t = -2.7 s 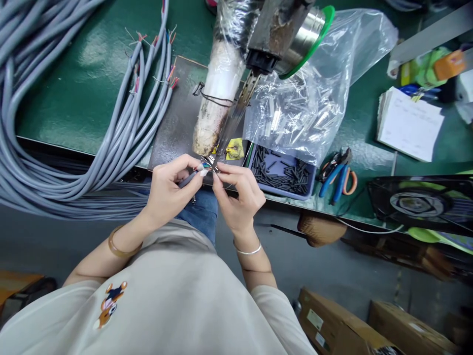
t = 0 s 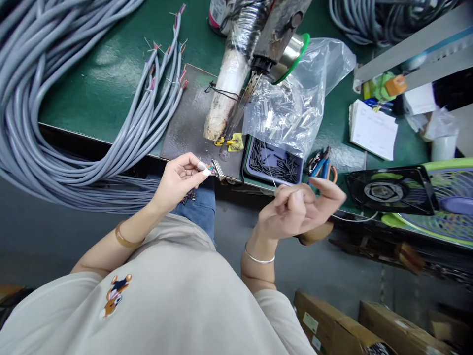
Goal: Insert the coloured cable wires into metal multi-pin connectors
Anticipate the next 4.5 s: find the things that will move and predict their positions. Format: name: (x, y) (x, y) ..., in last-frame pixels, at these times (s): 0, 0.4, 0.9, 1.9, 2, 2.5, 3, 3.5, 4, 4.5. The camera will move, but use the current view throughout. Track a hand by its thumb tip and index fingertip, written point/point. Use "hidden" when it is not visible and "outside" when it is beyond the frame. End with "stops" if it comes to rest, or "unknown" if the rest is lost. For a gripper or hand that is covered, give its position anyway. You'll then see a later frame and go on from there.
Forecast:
metal multi-pin connector: (218, 170) (219, 163) (219, 156) (220, 153) (220, 152) (222, 152) (224, 162) (230, 174) (218, 181) (225, 189)
grey cable with coloured wires: (200, 171) (203, 167) (202, 163) (203, 161) (204, 161) (205, 159) (205, 169) (208, 189) (195, 190) (204, 197)
thin solder wire: (272, 178) hidden hidden hidden hidden hidden hidden hidden (239, 170) hidden
left hand: (215, 173)/(202, 171) (220, 170)/(207, 169) (215, 163)/(212, 164) (214, 160)/(213, 163) (214, 160)/(213, 163) (215, 159)/(214, 163) (216, 171)/(216, 173) (207, 190)/(207, 193) (197, 191)/(204, 193) (207, 198)/(216, 195)
right hand: (304, 192)/(304, 182) (225, 175)/(221, 178) (224, 168)/(223, 175) (223, 165)/(223, 173) (224, 165)/(224, 173) (223, 162)/(222, 166) (229, 166)/(229, 171) (231, 177)/(233, 181) (196, 196)/(194, 189) (273, 157)/(271, 163)

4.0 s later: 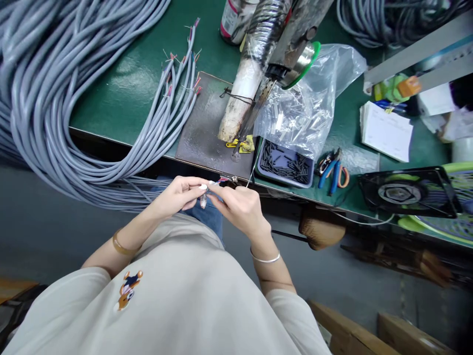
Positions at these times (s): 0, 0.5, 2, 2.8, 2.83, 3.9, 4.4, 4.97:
metal multi-pin connector: (233, 180) (239, 188) (231, 174) (235, 175) (234, 175) (229, 169) (230, 162) (232, 152)
grey cable with coloured wires: (210, 188) (218, 196) (214, 178) (214, 185) (214, 185) (213, 175) (216, 168) (217, 159)
thin solder wire: (253, 170) hidden hidden (272, 155) (271, 154) hidden hidden hidden
left hand: (214, 189)/(219, 192) (221, 196)/(230, 194) (225, 177)/(220, 180) (220, 188)/(225, 174) (221, 188)/(226, 178) (228, 179)/(215, 177) (230, 170)/(217, 171) (228, 162)/(220, 161)
right hand: (211, 195)/(208, 188) (285, 157)/(282, 164) (238, 176)/(235, 183) (242, 175)/(243, 172) (240, 176)/(241, 172) (231, 181)/(229, 185) (237, 173)/(235, 175) (239, 167)/(241, 173)

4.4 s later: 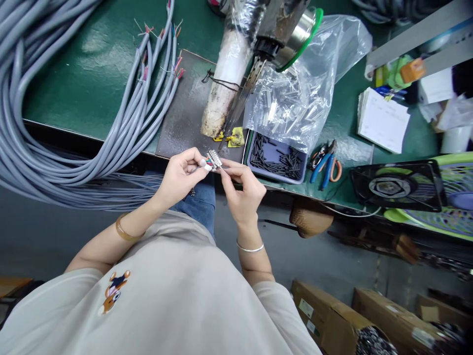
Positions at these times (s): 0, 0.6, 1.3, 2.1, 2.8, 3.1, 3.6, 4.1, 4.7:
metal multi-pin connector: (214, 159) (217, 149) (221, 148) (220, 147) (219, 148) (220, 147) (220, 151) (221, 186) hidden
grey cable with coloured wires: (199, 167) (201, 156) (204, 153) (204, 152) (204, 154) (204, 153) (202, 161) (204, 193) hidden
left hand: (214, 169)/(201, 169) (212, 159)/(204, 159) (215, 156)/(206, 156) (214, 156)/(206, 156) (214, 159)/(205, 160) (215, 157)/(206, 157) (213, 164)/(207, 165) (210, 195)/(215, 196) (154, 125)/(158, 125)
right hand: (223, 172)/(221, 173) (224, 165)/(226, 172) (225, 163)/(229, 168) (225, 161)/(224, 165) (222, 160)/(225, 168) (221, 157)/(223, 163) (223, 165)/(221, 167) (246, 171)/(246, 171) unknown

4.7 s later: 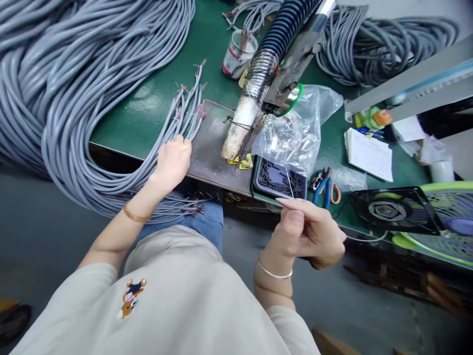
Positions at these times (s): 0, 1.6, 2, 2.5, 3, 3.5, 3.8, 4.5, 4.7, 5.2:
grey cable with coloured wires: (178, 136) hidden (222, 188) (225, 193) (225, 191) (223, 188) (225, 188) (225, 191) stops
thin solder wire: hidden (297, 180) (260, 169) (254, 173) (257, 173) (256, 172) (256, 166) stops

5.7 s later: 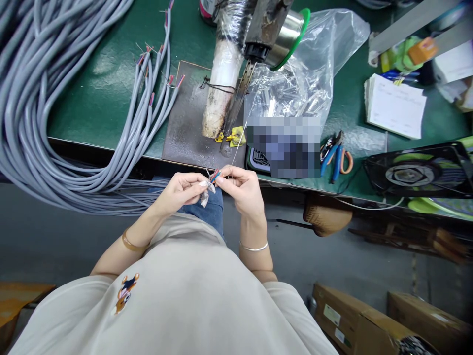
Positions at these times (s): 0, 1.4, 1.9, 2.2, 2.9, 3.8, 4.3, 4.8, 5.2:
left hand: (212, 184)/(208, 194) (216, 183)/(211, 190) (216, 183)/(214, 185) (214, 185)/(214, 185) (217, 187)/(215, 186) (210, 182)/(204, 187) (210, 185)/(207, 189) (212, 178)/(204, 184) (213, 179)/(204, 184)
right hand: (213, 178)/(215, 182) (215, 175)/(216, 178) (215, 176)/(218, 180) (214, 177)/(217, 180) (214, 179)/(217, 183) (210, 185)/(208, 185) (214, 180)/(211, 178) (234, 169)/(230, 175) (213, 179)/(213, 188)

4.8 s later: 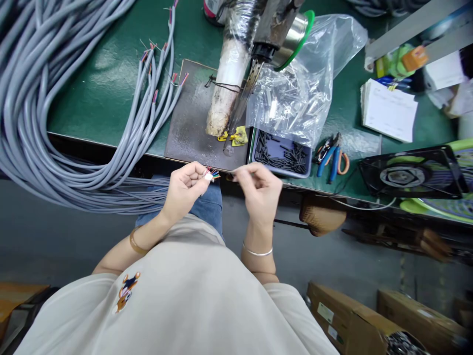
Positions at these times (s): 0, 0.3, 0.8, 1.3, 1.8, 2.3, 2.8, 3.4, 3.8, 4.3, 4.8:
grey cable with coloured wires: (208, 177) (207, 177) (175, 178) (178, 178) (193, 187) (196, 178) (200, 175) (172, 181) (191, 172) (196, 175) (197, 174)
thin solder wire: hidden hidden hidden (253, 159) (238, 157) hidden hidden (221, 173) (243, 150) (241, 146) (241, 154)
left hand: (216, 176)/(207, 182) (217, 177)/(207, 182) (179, 176)/(171, 182) (185, 176)/(177, 180) (202, 190)/(199, 195) (203, 176)/(197, 182) (209, 176)/(199, 178) (178, 179)/(170, 183) (198, 170)/(191, 174) (202, 173)/(197, 178) (203, 174)/(196, 180)
right hand: (237, 167)/(232, 174) (216, 177)/(216, 186) (242, 167)/(234, 156) (233, 198)/(219, 185) (201, 183)/(200, 189) (219, 177)/(212, 168) (244, 182)/(239, 164) (224, 178)/(225, 181) (211, 174)/(209, 174) (207, 174)/(205, 179) (213, 174)/(204, 175)

